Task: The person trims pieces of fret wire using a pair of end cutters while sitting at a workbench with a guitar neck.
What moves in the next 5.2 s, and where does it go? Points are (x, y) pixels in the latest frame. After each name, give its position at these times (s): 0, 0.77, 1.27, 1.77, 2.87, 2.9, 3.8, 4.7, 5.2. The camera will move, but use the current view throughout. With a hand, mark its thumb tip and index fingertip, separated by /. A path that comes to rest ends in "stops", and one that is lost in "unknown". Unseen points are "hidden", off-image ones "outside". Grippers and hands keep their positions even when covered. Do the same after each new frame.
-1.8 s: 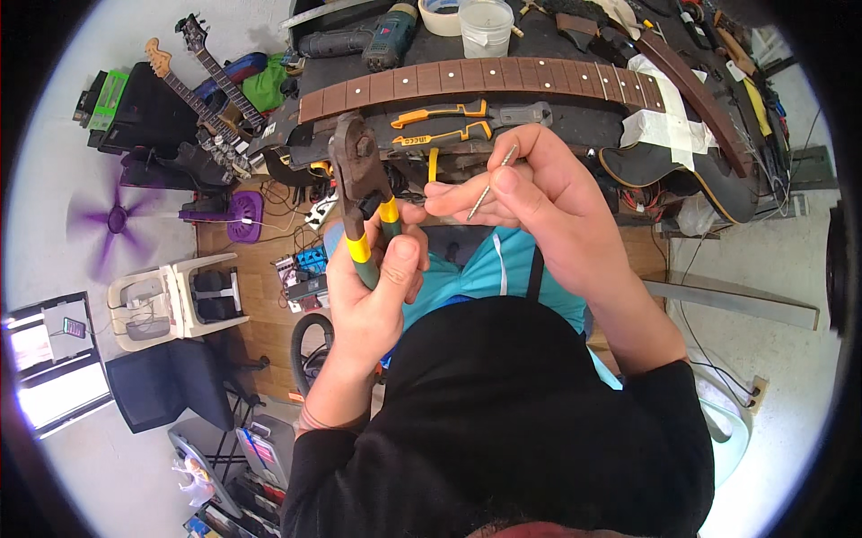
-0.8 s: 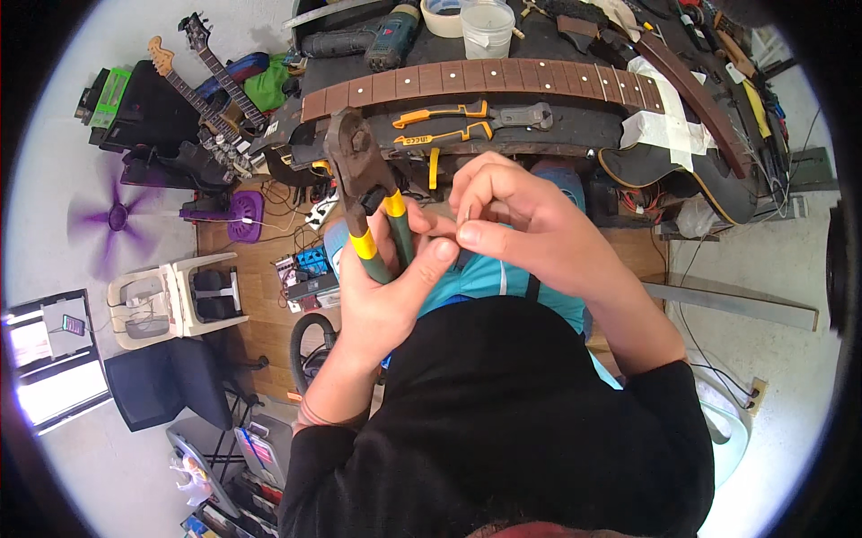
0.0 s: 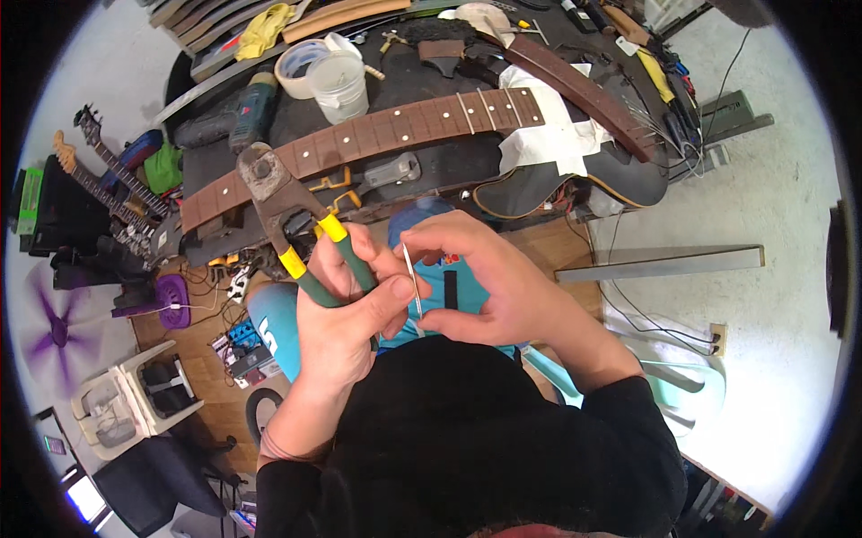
green and yellow handled cutters: (292, 215) (417, 271) (421, 283) (420, 285) (418, 283) (417, 282) (422, 287) (412, 287) (369, 351)
silver fret wire piece: (412, 281) (527, 115) (533, 117) (531, 119) (531, 119) (531, 119) (524, 115) (514, 113) (505, 108)
left hand: (407, 279)/(365, 244) (373, 271)/(386, 237) (364, 292)/(387, 251) (360, 296)/(387, 253) (359, 298)/(387, 251) (360, 297)/(388, 250) (363, 301)/(388, 256) (349, 297)/(381, 255) (333, 357)/(349, 322)
right hand: (425, 324)/(404, 234) (545, 149)/(522, 93) (551, 153)/(527, 94) (551, 155)/(526, 96) (551, 154)/(525, 97) (551, 154)/(525, 97) (546, 149)/(515, 105) (540, 124)/(521, 106) (537, 124)/(517, 81)

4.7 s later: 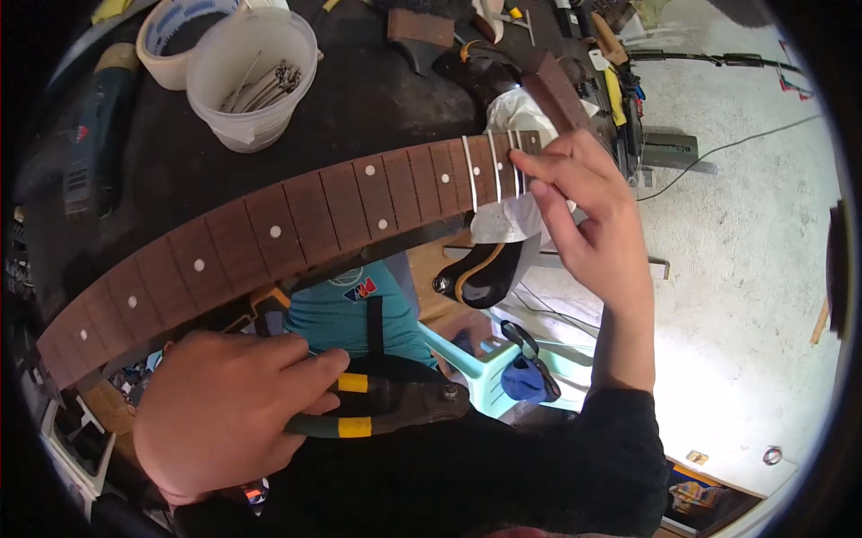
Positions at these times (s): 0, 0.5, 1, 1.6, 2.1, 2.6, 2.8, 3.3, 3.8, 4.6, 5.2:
green and yellow handled cutters: (384, 405) (338, 459) (339, 474) (326, 475) (327, 469) (311, 463) (303, 458) (244, 446) (208, 449) (203, 504) (192, 477)
silver fret wire piece: (523, 161) (523, 161) (508, 153) (703, 190) (621, 176) (614, 172) hidden hidden hidden hidden hidden
silver fret wire piece: hidden hidden hidden hidden hidden hidden hidden hidden hidden (315, 474) (332, 443)
left hand: (305, 423)/(331, 366) (299, 472)/(307, 440) (315, 487)/(320, 462) (312, 493)/(316, 464) (332, 485)/(323, 456) (322, 481)/(305, 451) (310, 475)/(301, 448) (292, 478)/(281, 437) (267, 479)/(248, 437) (287, 491)/(226, 465) (273, 492)/(241, 440)
right hand: (542, 189)/(525, 159) (542, 193)/(545, 134) (514, 184)/(518, 127) (702, 179)/(705, 165) (630, 173)/(628, 163) (621, 168)/(619, 159) (611, 172)/(612, 159) (431, 15)/outside (297, 33)/(281, 38) (356, 467)/(361, 458) (343, 445)/(331, 429)

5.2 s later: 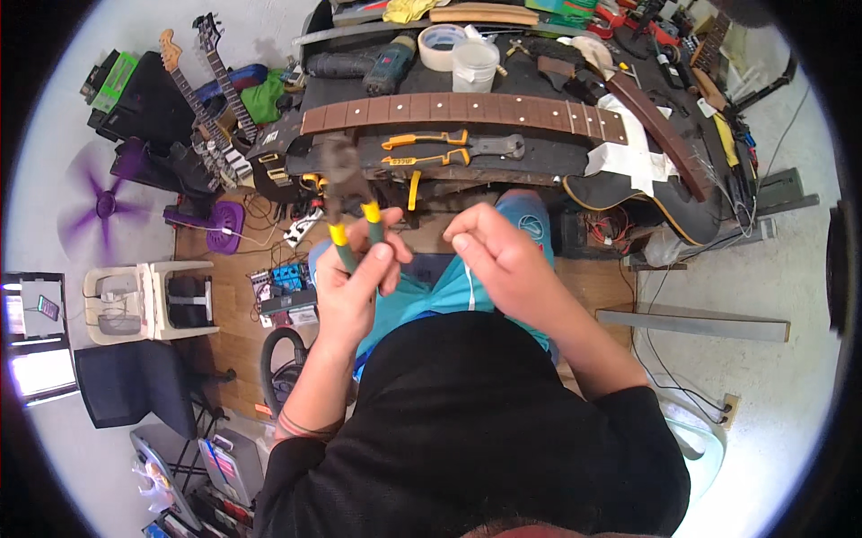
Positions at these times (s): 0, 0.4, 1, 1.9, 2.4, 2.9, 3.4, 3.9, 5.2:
green and yellow handled cutters: (349, 196) (352, 230) (411, 245) (409, 245) (408, 246) (374, 235) (406, 242) (406, 244) (395, 240)
silver fret wire piece: (450, 239) (430, 215) (447, 201) (439, 199) (436, 201) (439, 202) (438, 196) (438, 198) (445, 194)
left hand: (385, 244)/(393, 215) (376, 258)/(391, 240) (394, 289)/(398, 221) (388, 288)/(396, 225) (413, 277)/(398, 239) (387, 263)/(376, 231) (399, 278)/(392, 220) (397, 283)/(392, 220) (392, 266)/(386, 219)
right hand: (457, 238)/(455, 232) (437, 225)/(432, 221) (452, 210)/(447, 202) (446, 209)/(443, 201) (445, 212)/(442, 205) (446, 211)/(443, 207) (447, 206)/(442, 200) (446, 207)/(441, 200) (452, 202)/(449, 197)

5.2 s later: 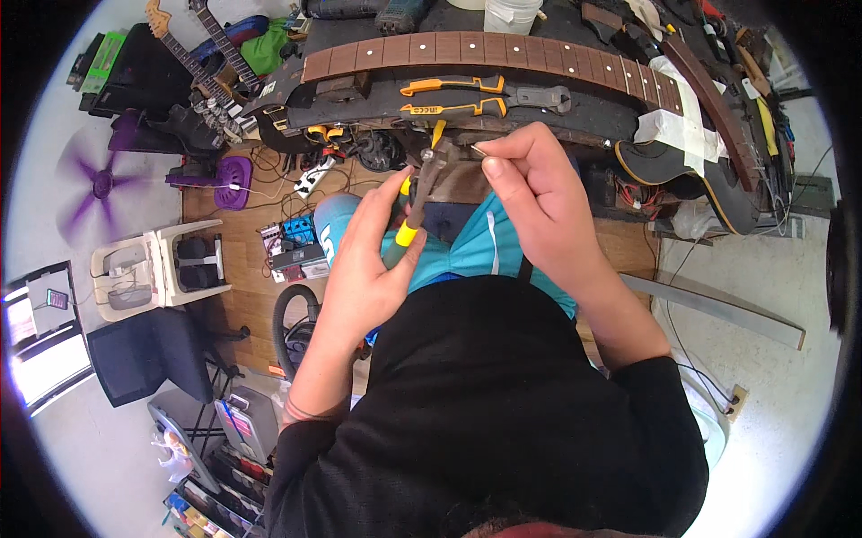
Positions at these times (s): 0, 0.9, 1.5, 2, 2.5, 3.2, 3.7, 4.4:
green and yellow handled cutters: (418, 202) (431, 211) (402, 196) (398, 197) (431, 209) (434, 210) (433, 210) (387, 197)
left hand: (414, 231)/(407, 177) (427, 245)/(422, 185) (413, 231)/(398, 180) (404, 242)/(395, 177) (409, 261)/(415, 173) (411, 264)/(417, 171) (408, 266)/(421, 175) (409, 229)/(408, 204)

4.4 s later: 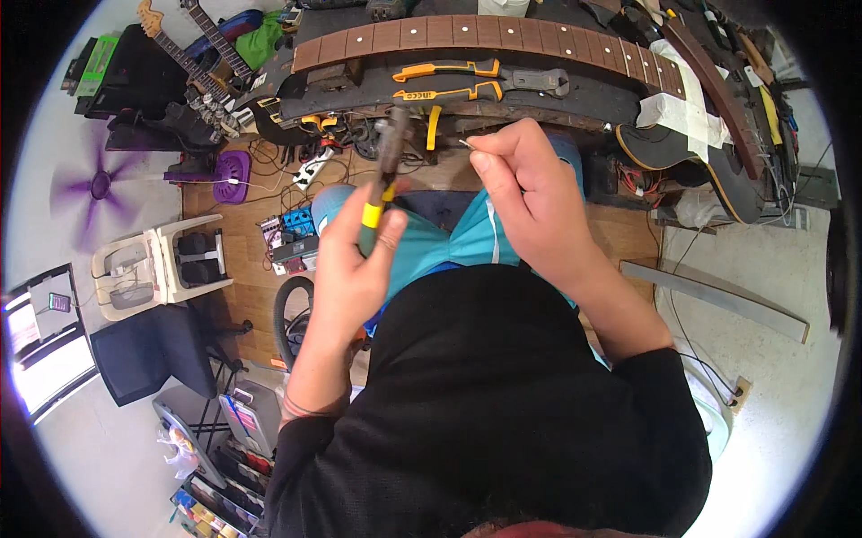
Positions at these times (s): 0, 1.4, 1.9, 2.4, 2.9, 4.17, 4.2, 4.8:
green and yellow handled cutters: (381, 186) (371, 185) (400, 188) (400, 188) (277, 75) outside stops
silver fret wire piece: (467, 145) (460, 151) (469, 143) (469, 146) (494, 141) (538, 181) (536, 182) (566, 167)
left hand: (404, 217)/(403, 193) (395, 212)/(390, 188) (386, 239)/(378, 155) (382, 237)/(375, 154) (330, 106)/(287, 60) (423, 0)/outside (422, 1)/outside (454, 113)/(473, 66)
right hand: (478, 162)/(481, 154) (475, 153)/(457, 165) (484, 150)/(471, 158) (480, 154)/(467, 158) (504, 143)/(499, 141) (546, 186)/(539, 185) (545, 187)/(539, 185) (563, 175)/(567, 176)

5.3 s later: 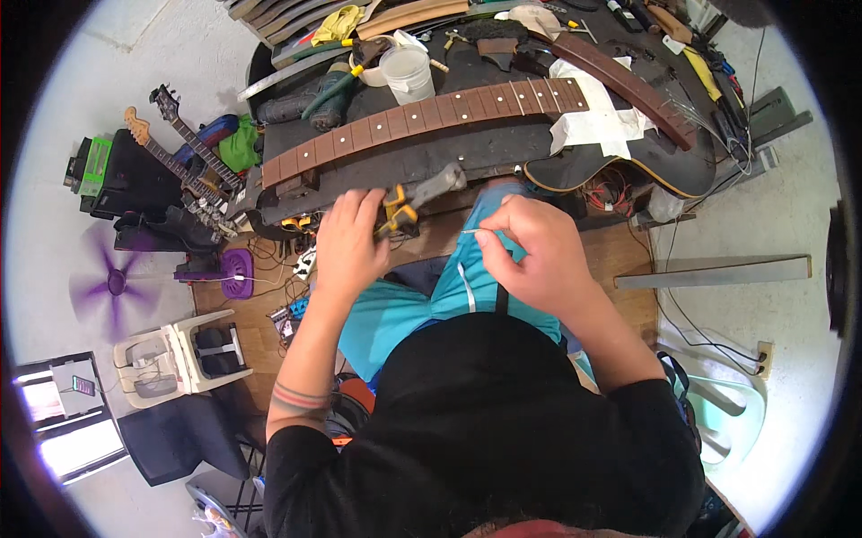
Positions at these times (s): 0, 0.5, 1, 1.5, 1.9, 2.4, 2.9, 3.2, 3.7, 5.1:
orange and black end cutters: (404, 204) (360, 266) (356, 270) (358, 265) (358, 265) (362, 267) (398, 276) (411, 273) (410, 268) (389, 185)
silver fret wire piece: (475, 231) (436, 240) (426, 240) (426, 241) (424, 241) (423, 239) (428, 219) (424, 210) (407, 192) (485, 191)
left hand: (375, 235)/(380, 189) (372, 290)/(373, 280) (349, 294)/(327, 236) (347, 293)/(319, 232) (341, 286)/(316, 231) (340, 298)/(319, 239) (400, 297)/(393, 270) (418, 302)/(420, 282) (430, 304)/(427, 279) (390, 213)/(361, 178)
right hand: (482, 237)/(495, 233) (445, 248)/(458, 239) (434, 248)/(449, 240) (432, 247)/(447, 242) (432, 247)/(446, 241) (432, 245)/(445, 239) (429, 225)/(438, 217) (425, 203)/(434, 198) (407, 183)/(423, 181) (494, 196)/(490, 191)

